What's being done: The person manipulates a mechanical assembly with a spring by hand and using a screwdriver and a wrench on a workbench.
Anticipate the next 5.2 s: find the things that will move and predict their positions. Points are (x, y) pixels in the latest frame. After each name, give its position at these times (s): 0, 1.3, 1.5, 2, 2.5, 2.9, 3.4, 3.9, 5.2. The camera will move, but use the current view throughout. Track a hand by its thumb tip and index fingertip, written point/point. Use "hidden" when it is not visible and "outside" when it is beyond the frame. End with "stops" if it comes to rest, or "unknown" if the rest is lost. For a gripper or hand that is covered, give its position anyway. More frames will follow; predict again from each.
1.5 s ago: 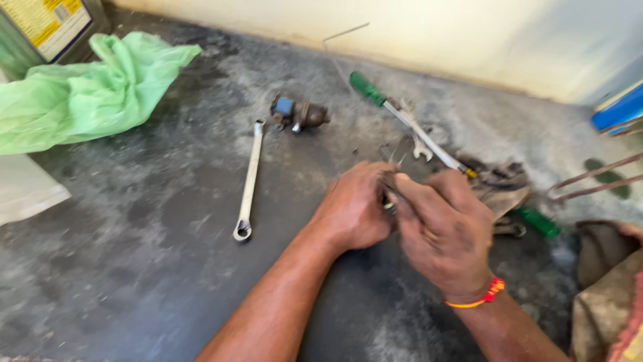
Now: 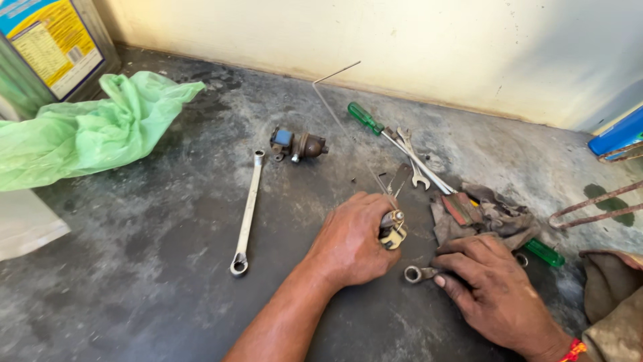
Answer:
dark ring wrench: (464, 267) (453, 234) (481, 239) (454, 204) (443, 172) (455, 245) (429, 156) (476, 226) (462, 260)
right hand: (439, 281)/(437, 263) (430, 211)/(424, 245) (442, 206)/(435, 241) (406, 203)/(410, 207) (403, 218)/(429, 217) (417, 210)/(416, 239) (413, 212)/(421, 207) (439, 213)/(441, 242) (431, 217)/(426, 227)

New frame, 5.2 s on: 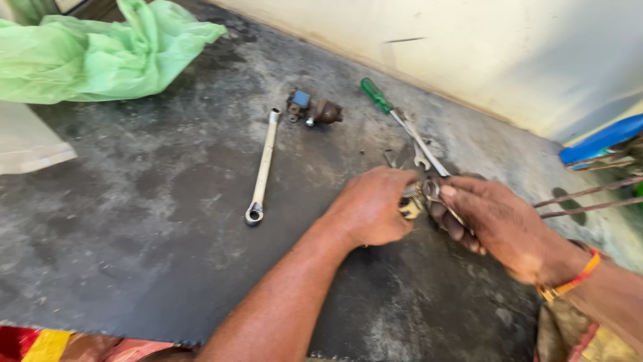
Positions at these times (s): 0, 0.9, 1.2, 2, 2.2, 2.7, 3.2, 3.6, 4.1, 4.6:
dark ring wrench: (470, 231) (481, 226) (502, 160) (490, 202) (470, 150) (463, 159) (447, 219) (491, 184) (477, 173) (496, 167)
left hand: (410, 222)/(415, 188) (412, 222)/(418, 194) (409, 221)/(415, 197) (410, 220)/(409, 197) (408, 223)/(406, 200) (402, 220)/(403, 197) (402, 222)/(405, 197) (408, 220)/(412, 194) (405, 222)/(407, 196) (402, 221)/(402, 199)
right hand: (446, 190)/(438, 200) (445, 196)/(435, 215) (445, 191)/(456, 190) (446, 199)/(451, 199) (445, 199)/(444, 187) (430, 192)/(436, 188) (426, 198)/(415, 215) (447, 178)/(448, 181) (421, 186)/(429, 194) (436, 184)/(447, 189)

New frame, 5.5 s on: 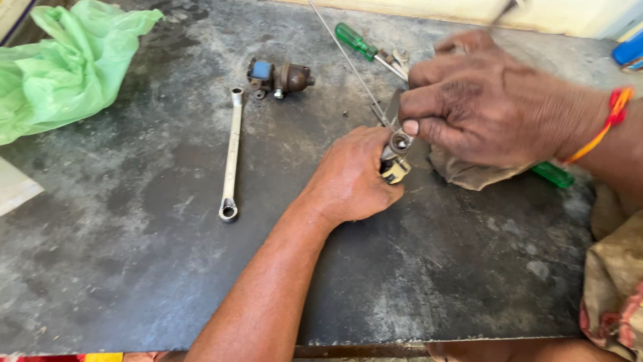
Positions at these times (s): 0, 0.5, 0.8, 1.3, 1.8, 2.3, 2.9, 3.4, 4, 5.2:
metal carburetor assembly with spring and bent rod: (394, 163) (389, 163) (390, 164) (393, 161) (391, 158) (382, 159) (376, 140) (378, 141) (375, 139) (385, 148)
dark ring wrench: (457, 70) (444, 80) (458, 172) (422, 68) (483, 108) (461, 144) (441, 163) (396, 213) (365, 216) (490, 151)
left hand: (396, 181)/(389, 155) (390, 182)/(388, 156) (394, 183)/(396, 143) (393, 180)/(389, 154) (391, 182)/(387, 155) (386, 176)/(383, 148) (386, 153)/(378, 133) (386, 158)/(377, 134) (386, 159)/(375, 133) (387, 172)/(385, 142)
right hand: (406, 134)/(407, 122) (398, 138)/(410, 121) (422, 143)/(422, 171) (411, 139)/(417, 123) (411, 136)/(429, 133) (403, 134)/(411, 141) (429, 222)/(460, 147) (409, 305)/(372, 213) (356, 227)/(359, 202) (462, 143)/(460, 158)

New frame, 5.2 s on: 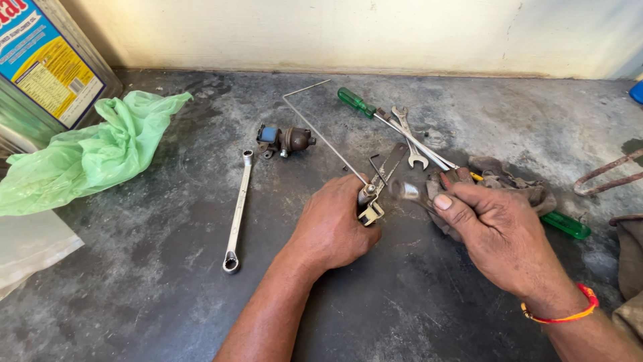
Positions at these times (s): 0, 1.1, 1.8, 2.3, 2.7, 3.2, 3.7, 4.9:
metal carburetor assembly with spring and bent rod: (369, 205) (364, 203) (370, 220) (362, 201) (365, 208) (369, 215) (368, 218) (373, 225)
dark ring wrench: (467, 206) (430, 239) (448, 202) (401, 249) (441, 221) (448, 205) (449, 203) (455, 190)
left hand: (371, 227)/(368, 200) (366, 209)/(359, 192) (362, 228)/(377, 198) (369, 216)/(360, 188) (362, 216)/(368, 190) (362, 220)/(369, 196) (362, 223)/(372, 203) (364, 226)/(376, 209)
right hand: (438, 200)/(442, 213) (415, 212)/(405, 234) (396, 209)/(404, 201) (388, 233)/(371, 233) (381, 209)/(422, 230) (389, 216)/(419, 211) (388, 215)/(404, 209) (404, 223)/(398, 208)

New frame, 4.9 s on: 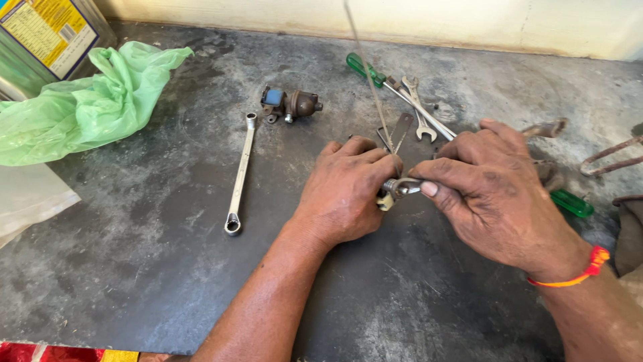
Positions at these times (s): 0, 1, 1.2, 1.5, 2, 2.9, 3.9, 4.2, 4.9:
metal carburetor assembly with spring and bent rod: (387, 194) (386, 191) (389, 197) (390, 202) (373, 178) (390, 199) (352, 167) (383, 186) (394, 167)
dark ring wrench: (482, 158) (489, 189) (482, 182) (492, 155) (413, 246) (485, 163) (456, 208) (480, 217) (491, 225)
left hand: (378, 195)/(392, 177) (382, 193)/(389, 173) (384, 197)/(398, 174) (382, 204)/(400, 179) (379, 191)/(380, 159) (379, 200)/(393, 180) (389, 165)/(368, 148) (398, 158)/(386, 148) (376, 136)/(375, 121)
right hand: (424, 191)/(418, 176) (426, 194)/(431, 194) (431, 197)/(432, 193) (424, 201)/(414, 181) (400, 197)/(380, 200) (419, 196)/(421, 180) (422, 209)/(422, 185) (422, 198)/(423, 174) (402, 200)/(408, 153)

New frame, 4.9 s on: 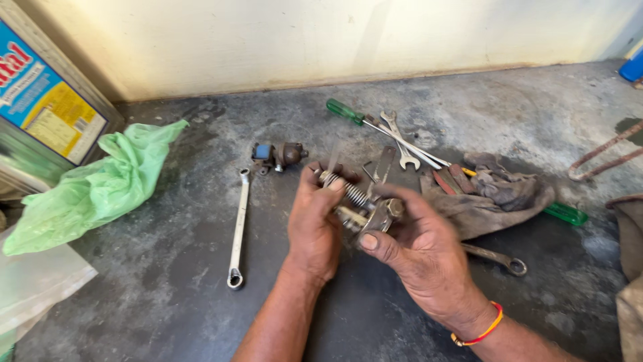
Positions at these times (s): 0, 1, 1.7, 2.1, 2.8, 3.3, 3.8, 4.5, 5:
metal carburetor assembly with spring and bent rod: (362, 208) (355, 223) (353, 228) (326, 216) (316, 205) stops
small yellow-handled brush: (468, 172) (468, 172) (468, 172) (468, 172) (468, 172) (468, 172) (468, 172) (476, 177) (511, 122)
left hand: (340, 183)/(339, 168) (321, 185)/(339, 192) (320, 186)/(338, 192) (292, 183)/(312, 187) (283, 181)/(302, 180) stops
right hand: (370, 239)/(374, 192) (369, 227)/(370, 200) (364, 234)/(371, 207) (435, 183)/(437, 174) (426, 226)/(440, 207) (412, 213)/(417, 194) (398, 208)/(411, 196) (488, 172)/(492, 165) (509, 148)/(526, 143)

